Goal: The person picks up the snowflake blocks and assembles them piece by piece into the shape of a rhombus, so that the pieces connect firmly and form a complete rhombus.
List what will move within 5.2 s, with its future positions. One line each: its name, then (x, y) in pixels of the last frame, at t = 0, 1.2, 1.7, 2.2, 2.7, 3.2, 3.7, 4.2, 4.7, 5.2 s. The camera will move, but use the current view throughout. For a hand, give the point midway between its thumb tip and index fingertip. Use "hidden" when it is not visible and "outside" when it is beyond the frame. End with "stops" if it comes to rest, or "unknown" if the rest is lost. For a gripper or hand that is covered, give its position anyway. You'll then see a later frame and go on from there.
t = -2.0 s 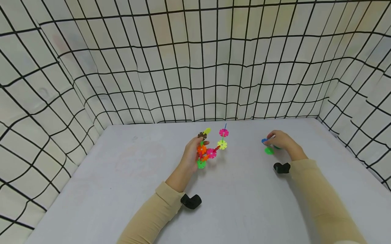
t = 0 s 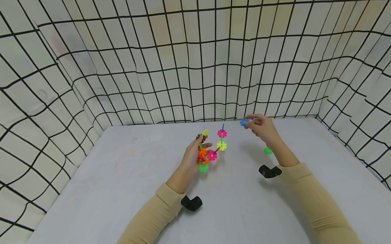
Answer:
multicolored snowflake block assembly: (211, 150) (212, 151) (211, 151) (211, 151) (210, 152) (210, 153) (211, 153) (212, 155) stops
blue snowflake block: (244, 123) (214, 128) (212, 128) (211, 129) (209, 130) (209, 132) (209, 130) (208, 133) (207, 137) (207, 138)
right hand: (237, 120) (206, 125) (205, 125) (204, 126) (203, 128) (204, 130) (205, 128) (203, 131) (201, 135) (208, 133)

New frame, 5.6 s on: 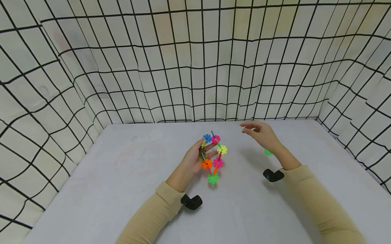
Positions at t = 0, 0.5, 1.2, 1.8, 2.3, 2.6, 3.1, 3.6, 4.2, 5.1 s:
multicolored snowflake block assembly: (213, 156) (213, 156) (213, 157) (213, 157) (213, 157) (212, 157) (213, 158) (213, 160) (214, 163) (214, 164)
blue snowflake block: (207, 138) (206, 139) (207, 140) (207, 139) (208, 140) (209, 140) (210, 140) (211, 141) (213, 143) (214, 146)
dark green snowflake block: (277, 146) (277, 146) (276, 146) (272, 139) (255, 131) (238, 130) (224, 132) (218, 133) (217, 137) (217, 139)
left hand: (198, 140) (197, 140) (197, 141) (198, 141) (198, 140) (199, 140) (200, 140) (203, 140) (205, 142) (207, 142)
right hand: (234, 128) (262, 135) (270, 146) (261, 138) (246, 130) (229, 128) (215, 130) (209, 132) (209, 135) (211, 136)

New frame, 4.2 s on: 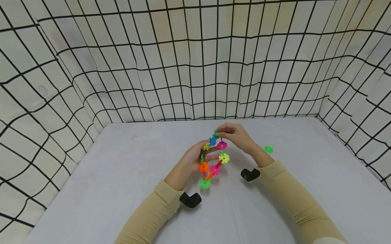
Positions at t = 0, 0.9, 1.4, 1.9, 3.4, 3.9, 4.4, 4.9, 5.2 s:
light green snowflake block: (269, 149) (269, 149) (269, 149) (269, 149) (246, 131) (222, 129) (217, 130) (215, 132) (213, 134)
right hand: (209, 133) (210, 135) (223, 129) (249, 137) (237, 130) (214, 126) (209, 126) (207, 128) (205, 129)

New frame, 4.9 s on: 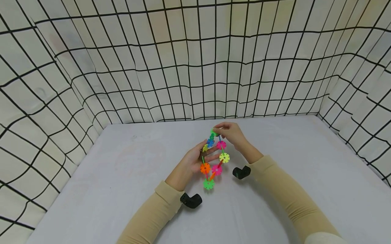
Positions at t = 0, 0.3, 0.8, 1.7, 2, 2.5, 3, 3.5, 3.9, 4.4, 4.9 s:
left hand: (202, 140) (203, 140) (202, 139) (203, 139) (203, 139) (200, 138) (199, 141) (198, 136) stops
right hand: (206, 129) (204, 129) (204, 129) (203, 131) (204, 129) (207, 140) stops

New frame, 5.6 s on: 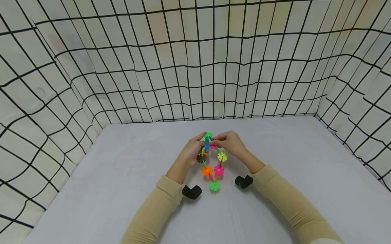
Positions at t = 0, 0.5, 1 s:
multicolored snowflake block assembly: (211, 161) (211, 156) (212, 153)
blue snowflake block: (207, 147) (205, 141) (206, 138)
right hand: (204, 141) (212, 146) (216, 143)

